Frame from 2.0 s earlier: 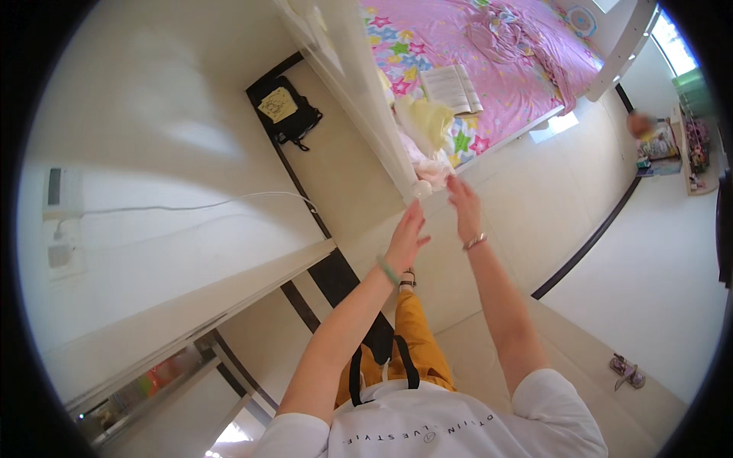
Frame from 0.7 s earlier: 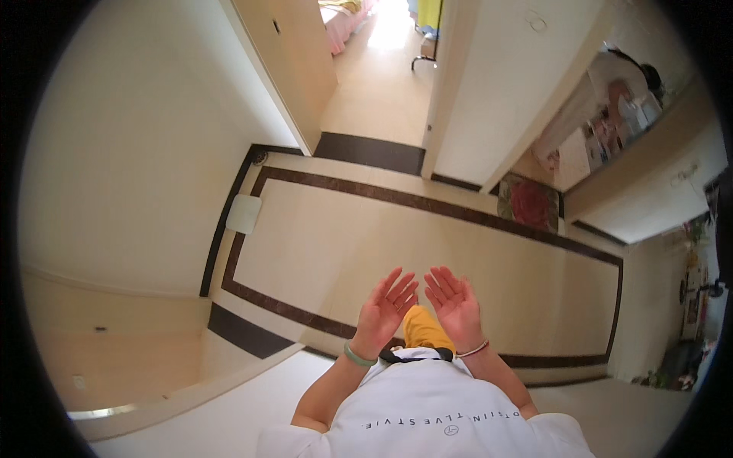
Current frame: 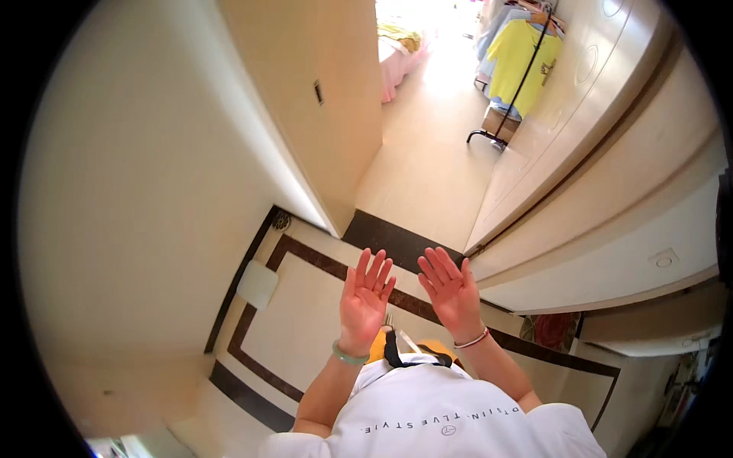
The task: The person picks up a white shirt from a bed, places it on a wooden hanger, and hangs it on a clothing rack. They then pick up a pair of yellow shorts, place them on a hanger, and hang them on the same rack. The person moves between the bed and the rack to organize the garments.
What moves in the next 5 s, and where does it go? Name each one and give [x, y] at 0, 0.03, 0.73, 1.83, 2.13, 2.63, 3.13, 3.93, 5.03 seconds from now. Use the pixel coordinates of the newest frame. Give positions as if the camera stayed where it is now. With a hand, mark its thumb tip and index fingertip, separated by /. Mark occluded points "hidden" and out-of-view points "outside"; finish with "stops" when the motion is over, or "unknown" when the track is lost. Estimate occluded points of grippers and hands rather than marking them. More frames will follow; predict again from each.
pale yellow-green shorts: [397, 34] [397, 34] [397, 34] [397, 34] [397, 34] [397, 34] [397, 34] [391, 49] [388, 38]
dark wooden clip hanger: hidden hidden hidden [361, 23] [361, 23] [361, 23] [361, 23] [361, 24] [368, 7]
left hand: [351, 272]/[369, 254] [355, 253]/[373, 236] [398, 88]/[406, 84] [417, 16]/[422, 17] [401, 16]/[403, 15] [389, 2]/[392, 2] [378, 7]/[378, 8] [357, 28]/[357, 31] [359, 8]/[360, 11]
right hand: [469, 263]/[439, 252] [472, 249]/[443, 238] [463, 87]/[447, 84] [453, 19]/[445, 18] [430, 12]/[422, 13] outside [395, 4]/[390, 7] [373, 23]/[375, 26] [383, 9]/[382, 11]

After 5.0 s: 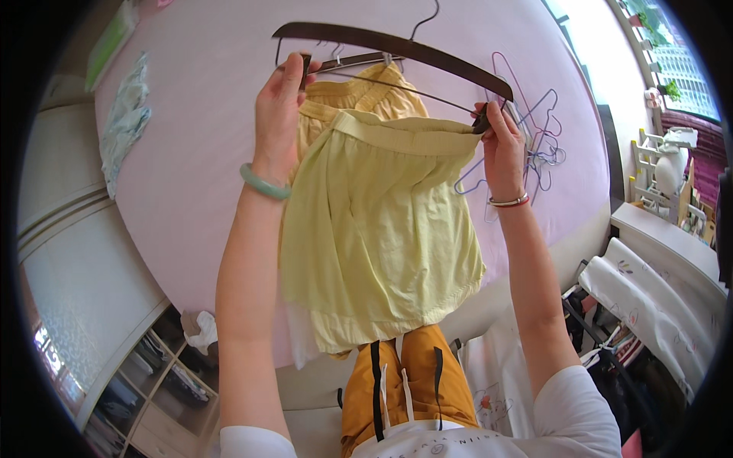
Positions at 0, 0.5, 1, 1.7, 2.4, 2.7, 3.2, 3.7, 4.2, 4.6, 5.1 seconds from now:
pale yellow-green shorts: [384, 223] [382, 225] [376, 238] [389, 272] [336, 327] [453, 399] [434, 400] [503, 405] [457, 416] [466, 354] [413, 340]
dark wooden clip hanger: [399, 48] [532, 119] [536, 149] stops
left hand: [298, 58]/[315, 63] [409, 132]/[405, 113] [394, 168]/[382, 146] [381, 346]/[383, 327] outside outside outside outside outside outside/[438, 446] [315, 442]/[333, 411]
right hand: [493, 106]/[479, 104] [531, 164]/[519, 166] [425, 159]/[418, 168] [420, 312]/[422, 317] [366, 450]/[363, 432] outside outside outside outside outside [448, 422]/[434, 402]

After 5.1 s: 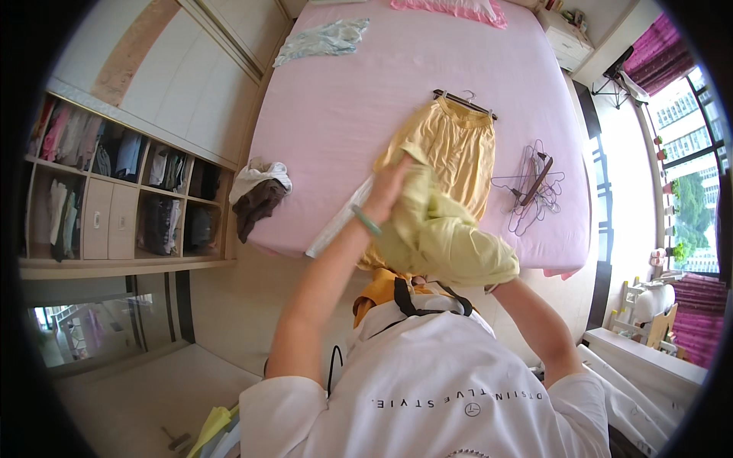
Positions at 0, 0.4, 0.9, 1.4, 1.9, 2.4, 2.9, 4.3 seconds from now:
pale yellow-green shorts: [441, 229] [409, 212] [443, 185] [484, 196] [435, 208] [430, 213] [398, 198] [409, 336]
left hand: [412, 156]/[419, 168] [267, 135]/[284, 139] [508, 268]/[503, 252] [494, 233]/[495, 207] [377, 117]/[371, 123] [464, 162]/[459, 159] [363, 128]/[349, 115] [246, 353]/[184, 315]
right hand: [458, 259]/[457, 234] [532, 244]/[523, 240] [444, 237]/[434, 234] [467, 174]/[455, 168] [490, 235]/[472, 217] [468, 185]/[469, 143] [481, 196]/[491, 180] [558, 304]/[573, 280]

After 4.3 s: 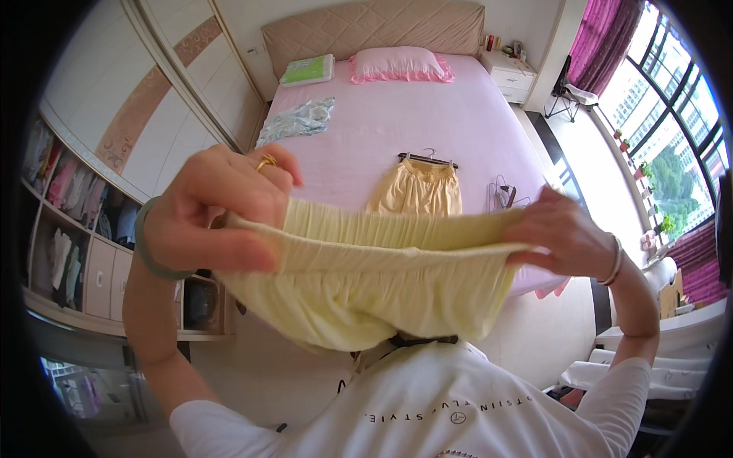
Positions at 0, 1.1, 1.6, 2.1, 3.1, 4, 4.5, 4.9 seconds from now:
pale yellow-green shorts: [378, 281] [415, 203] [431, 310] [379, 449] outside outside outside outside
left hand: [273, 268]/[234, 250] [328, 149]/[308, 137] [401, 216]/[372, 189] [399, 379]/[397, 370] outside outside outside outside
right hand: [510, 269]/[514, 245] [567, 251]/[585, 249] [514, 435]/[513, 451] outside outside outside outside outside

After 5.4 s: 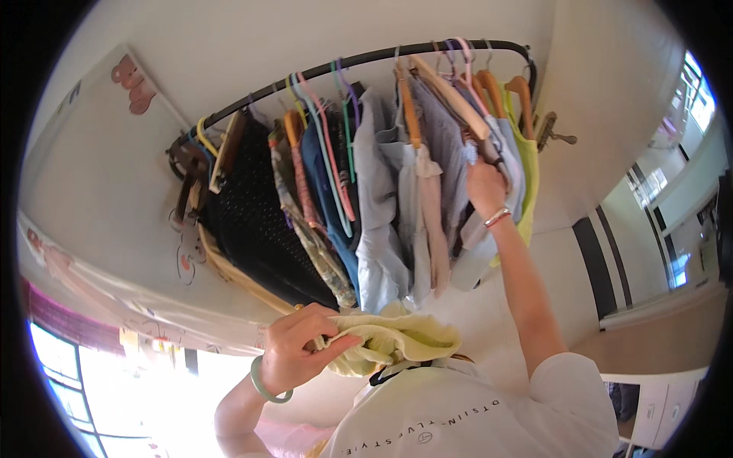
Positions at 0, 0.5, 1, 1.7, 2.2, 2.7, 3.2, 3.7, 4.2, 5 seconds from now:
pale yellow-green shorts: [389, 340] [398, 325] [378, 309] [360, 297] [324, 318] [310, 334] [278, 368] [272, 365] [278, 379] [275, 312]
left hand: [356, 341]/[333, 338] [396, 318]/[374, 313] [373, 259]/[352, 221] [359, 240]/[345, 215] [316, 266]/[315, 254] [270, 334]/[265, 325] [236, 384]/[227, 384] [235, 386]/[227, 386] [259, 380]/[249, 380] [239, 272]/[235, 275]
right hand: [471, 165]/[475, 168] [360, 211]/[363, 191] [342, 177]/[346, 165] [341, 179]/[343, 174] [340, 290]/[340, 273] [356, 320]/[355, 309] [306, 345]/[305, 328] [249, 260]/[249, 254] [236, 164]/[249, 137] [244, 187]/[249, 159]

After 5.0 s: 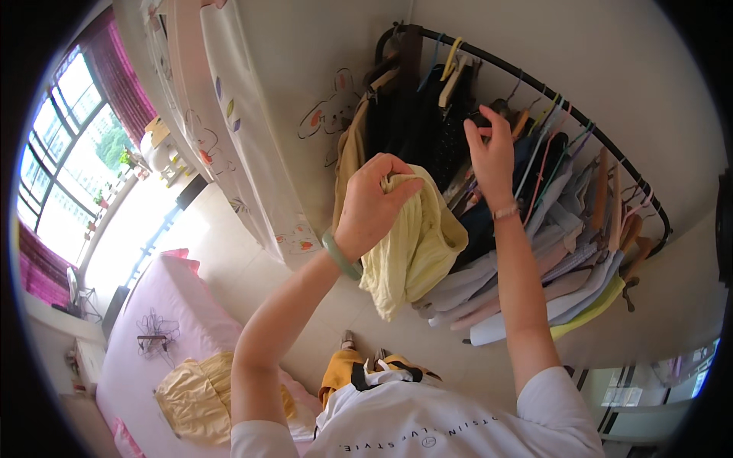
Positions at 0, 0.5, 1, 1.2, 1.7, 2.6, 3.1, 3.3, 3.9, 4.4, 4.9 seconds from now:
pale yellow-green shorts: [412, 243] [272, 276] [158, 338] [146, 354] [157, 356] [149, 356] [147, 355] [145, 355] [145, 355] [143, 361] [117, 358]
dark wooden clip hanger: [153, 338] [153, 338] [153, 338] [153, 338] [153, 338] [147, 347] [145, 355] stops
thin pale lavender wire hanger: hidden hidden hidden hidden [164, 322] [164, 322] [172, 322] [171, 321] [156, 317] [147, 307] [102, 296]
left hand: [415, 182]/[405, 179] [220, 261]/[212, 260] [155, 380]/[148, 379] [152, 392]/[146, 391] [153, 373]/[149, 374] [150, 358]/[148, 363] [148, 353]/[149, 357] [146, 353]/[147, 357] [146, 351]/[146, 355] [146, 365]/[147, 368] [120, 370]/[118, 373]
right hand: [466, 124]/[482, 109] [327, 251]/[323, 240] [160, 292]/[163, 290] [147, 314]/[151, 313] [159, 331]/[165, 333] [171, 355]/[176, 353] [179, 318]/[179, 313] [182, 320]/[182, 316] [162, 310]/[163, 311] [154, 298]/[154, 300] [117, 297]/[114, 296]

